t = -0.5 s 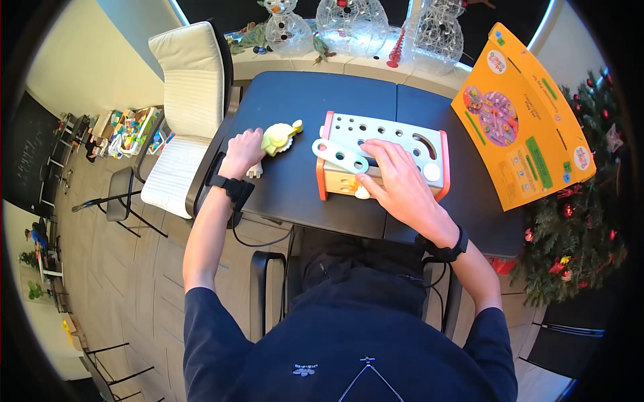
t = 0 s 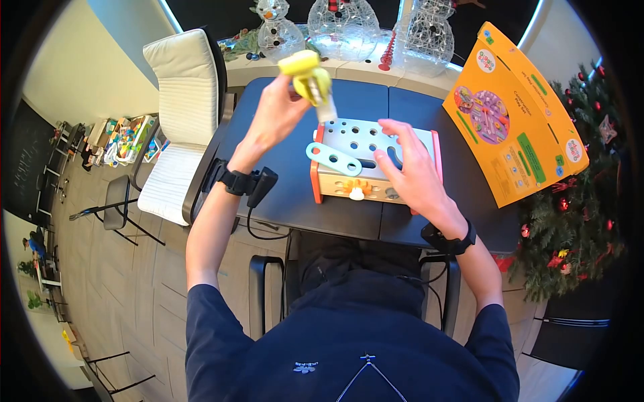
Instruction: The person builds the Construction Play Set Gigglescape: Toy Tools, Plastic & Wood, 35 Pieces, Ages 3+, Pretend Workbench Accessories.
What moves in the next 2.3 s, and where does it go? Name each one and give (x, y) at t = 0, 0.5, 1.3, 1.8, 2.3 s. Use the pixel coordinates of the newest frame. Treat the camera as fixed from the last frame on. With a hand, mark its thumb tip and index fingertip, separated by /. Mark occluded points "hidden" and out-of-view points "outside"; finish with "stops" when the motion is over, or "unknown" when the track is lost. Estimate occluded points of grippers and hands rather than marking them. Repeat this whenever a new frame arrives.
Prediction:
yellow wooden toy dinosaur: (312, 82) (333, 106) (332, 118) (331, 124) (331, 125)
left hand: (315, 96)/(311, 73) (328, 108)/(335, 86) (339, 121)/(339, 91) (336, 137)/(336, 97) (316, 113)/(327, 86)
right hand: (378, 154)/(382, 125) (391, 142)/(385, 111) (382, 150)/(356, 120) (371, 158)/(351, 129) (352, 180)/(355, 157)

